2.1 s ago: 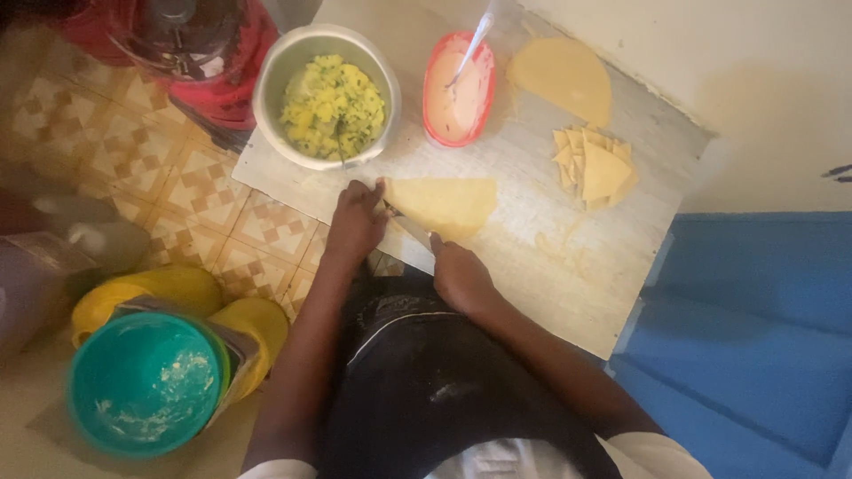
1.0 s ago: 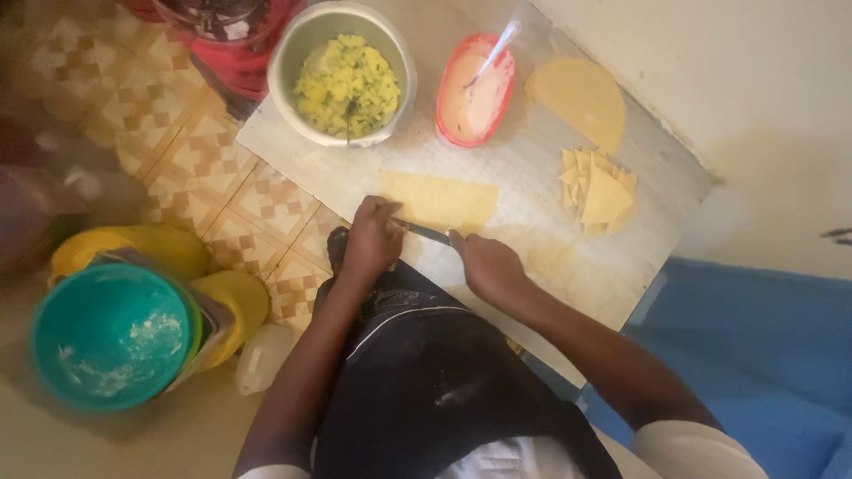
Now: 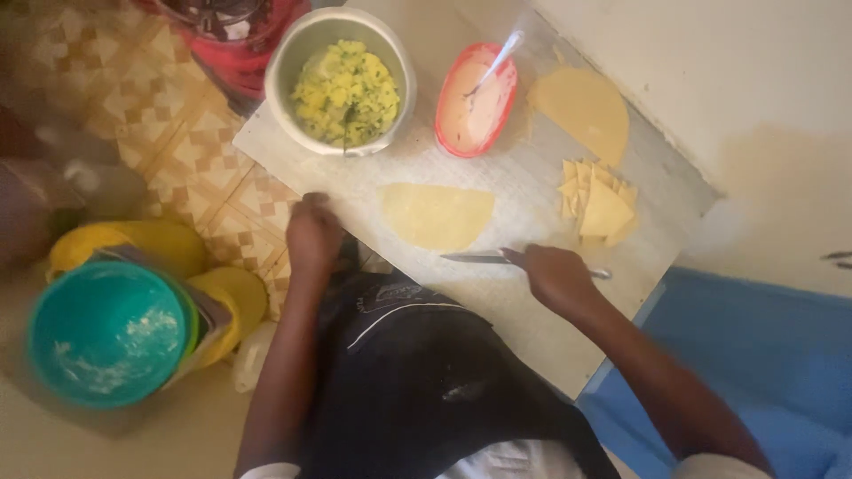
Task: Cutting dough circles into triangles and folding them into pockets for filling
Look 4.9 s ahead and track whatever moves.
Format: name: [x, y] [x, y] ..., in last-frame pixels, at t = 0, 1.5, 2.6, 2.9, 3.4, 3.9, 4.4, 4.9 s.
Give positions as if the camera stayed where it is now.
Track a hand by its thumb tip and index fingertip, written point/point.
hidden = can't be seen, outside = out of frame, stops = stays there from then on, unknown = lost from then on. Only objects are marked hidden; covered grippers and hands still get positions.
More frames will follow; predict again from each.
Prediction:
kitchen knife with pale handle: [519, 261] [561, 264] stops
half-circle dough wrapper: [438, 216] [449, 205] [433, 215] [432, 211] [430, 211] [431, 210] [431, 207] [424, 201]
left hand: [324, 210]/[323, 200] [413, 201]/[416, 192] [428, 267]/[435, 245] [425, 260]/[430, 242] [424, 259]/[431, 241] [424, 258]/[430, 241] stops
right hand: [528, 266]/[524, 262] [481, 202]/[505, 186] [445, 156]/[467, 130] [422, 137]/[463, 117] [430, 124]/[456, 145] [423, 124]/[453, 135] [458, 178]/[465, 176] [431, 229]/[439, 200]

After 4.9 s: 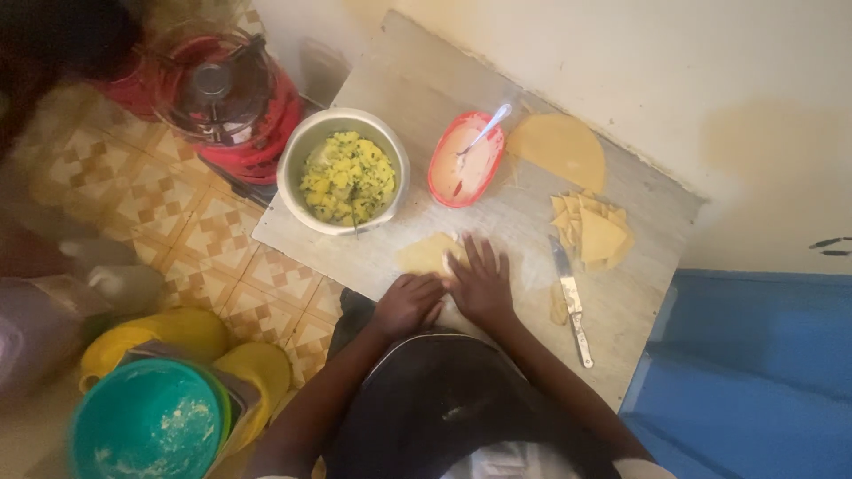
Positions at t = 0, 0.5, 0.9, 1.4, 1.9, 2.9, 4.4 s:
right hand: [445, 281]/[447, 253] [454, 286]/[454, 259] [455, 294]/[453, 268] [475, 290]/[475, 270] [475, 247]/[458, 233] [470, 293]/[454, 266] [481, 292]/[466, 262]

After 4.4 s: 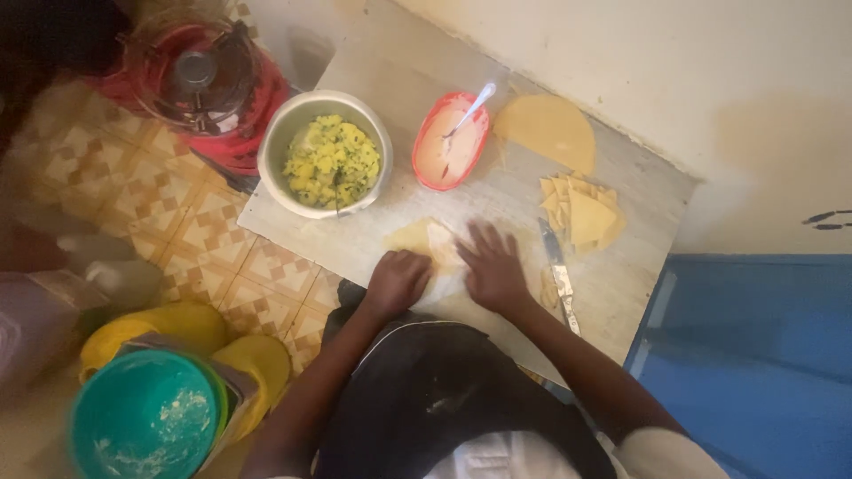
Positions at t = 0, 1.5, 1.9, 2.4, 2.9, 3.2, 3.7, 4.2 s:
half-circle dough wrapper: [429, 245] [430, 240] [429, 242] [446, 247] [446, 240] [450, 241] [449, 246] [442, 243]
left hand: [430, 273]/[430, 268] [430, 262]/[403, 224] [430, 261]/[405, 227] [429, 245]/[421, 245] [438, 238]/[442, 237] [434, 250]/[441, 232] [440, 253]/[449, 227] [431, 236]/[436, 225]
right hand: [468, 276]/[453, 246] [456, 275]/[443, 242] [456, 286]/[442, 254] [478, 258]/[481, 233] [454, 248]/[474, 219] [457, 255]/[473, 224] [466, 250]/[486, 216] [448, 239]/[470, 209]

